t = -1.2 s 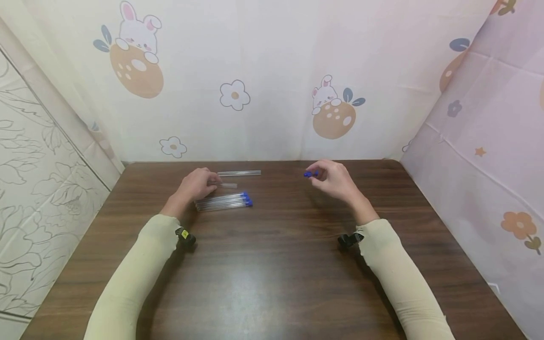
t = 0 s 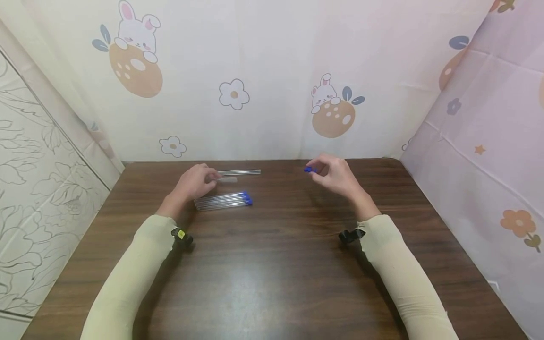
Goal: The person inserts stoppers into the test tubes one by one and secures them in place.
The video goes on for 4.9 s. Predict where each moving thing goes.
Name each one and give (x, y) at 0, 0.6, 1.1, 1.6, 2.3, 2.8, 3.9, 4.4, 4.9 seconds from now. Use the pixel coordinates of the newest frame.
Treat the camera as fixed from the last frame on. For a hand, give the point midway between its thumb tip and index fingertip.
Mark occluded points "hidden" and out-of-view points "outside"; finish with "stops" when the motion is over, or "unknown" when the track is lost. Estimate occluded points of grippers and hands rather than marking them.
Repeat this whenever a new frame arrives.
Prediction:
clear test tube: (217, 179) (218, 174) (219, 168) (221, 172) (226, 175) (230, 176) (244, 179) (252, 180) (254, 182)
blue stopper: (309, 169) (309, 163) (309, 160) (307, 165) (303, 169) (298, 173) (285, 179) (280, 179) (278, 182)
left hand: (224, 180) (225, 175) (226, 169) (229, 174) (232, 177) (236, 177) (252, 181) (258, 182) (261, 184)
right hand: (319, 171) (319, 165) (320, 161) (317, 167) (312, 170) (307, 174) (294, 181) (290, 183) (288, 185)

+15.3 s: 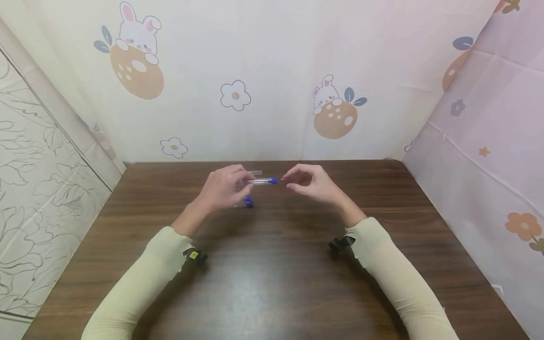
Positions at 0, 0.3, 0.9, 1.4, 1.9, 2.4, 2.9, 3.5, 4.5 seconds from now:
clear test tube: (251, 181) (244, 180) (233, 175) (230, 171) (228, 173) (226, 176) (223, 182) (222, 190) (222, 191)
blue stopper: (273, 180) (265, 179) (254, 172) (251, 169) (248, 171) (245, 172) (241, 180) (241, 187) (241, 188)
left hand: (259, 183) (252, 183) (238, 177) (237, 174) (235, 175) (232, 178) (231, 184) (230, 191) (231, 191)
right hand: (294, 184) (300, 183) (315, 169) (321, 162) (323, 162) (322, 166) (325, 168) (325, 171) (327, 173)

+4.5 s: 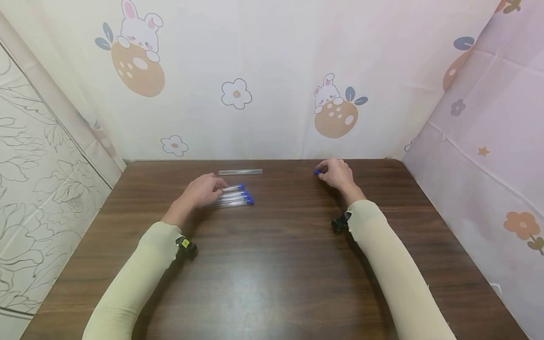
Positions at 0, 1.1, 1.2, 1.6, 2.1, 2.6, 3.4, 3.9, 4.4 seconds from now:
blue stopper: (317, 172) (318, 171) (319, 170) (322, 163) (321, 161) (317, 162) (310, 164) stops
left hand: (231, 190) (230, 186) (230, 185) (228, 179) (229, 176) (235, 172) (239, 167) (242, 171) (243, 175)

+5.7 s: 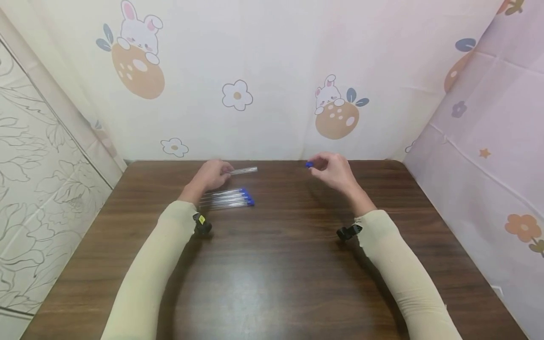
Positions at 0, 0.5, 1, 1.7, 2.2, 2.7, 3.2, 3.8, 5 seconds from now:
clear test tube: (236, 172) (236, 170) (234, 170) (232, 166) (229, 171) (230, 170) (234, 172) (239, 174) (253, 178)
blue stopper: (310, 164) (311, 163) (312, 162) (314, 157) (314, 161) (313, 163) (309, 166) (303, 171) (288, 176)
left hand: (239, 173) (238, 171) (236, 171) (232, 166) (229, 172) (229, 172) (234, 173) (241, 175) (254, 179)
right hand: (320, 166) (321, 165) (323, 164) (325, 158) (324, 162) (323, 164) (319, 168) (313, 173) (298, 179)

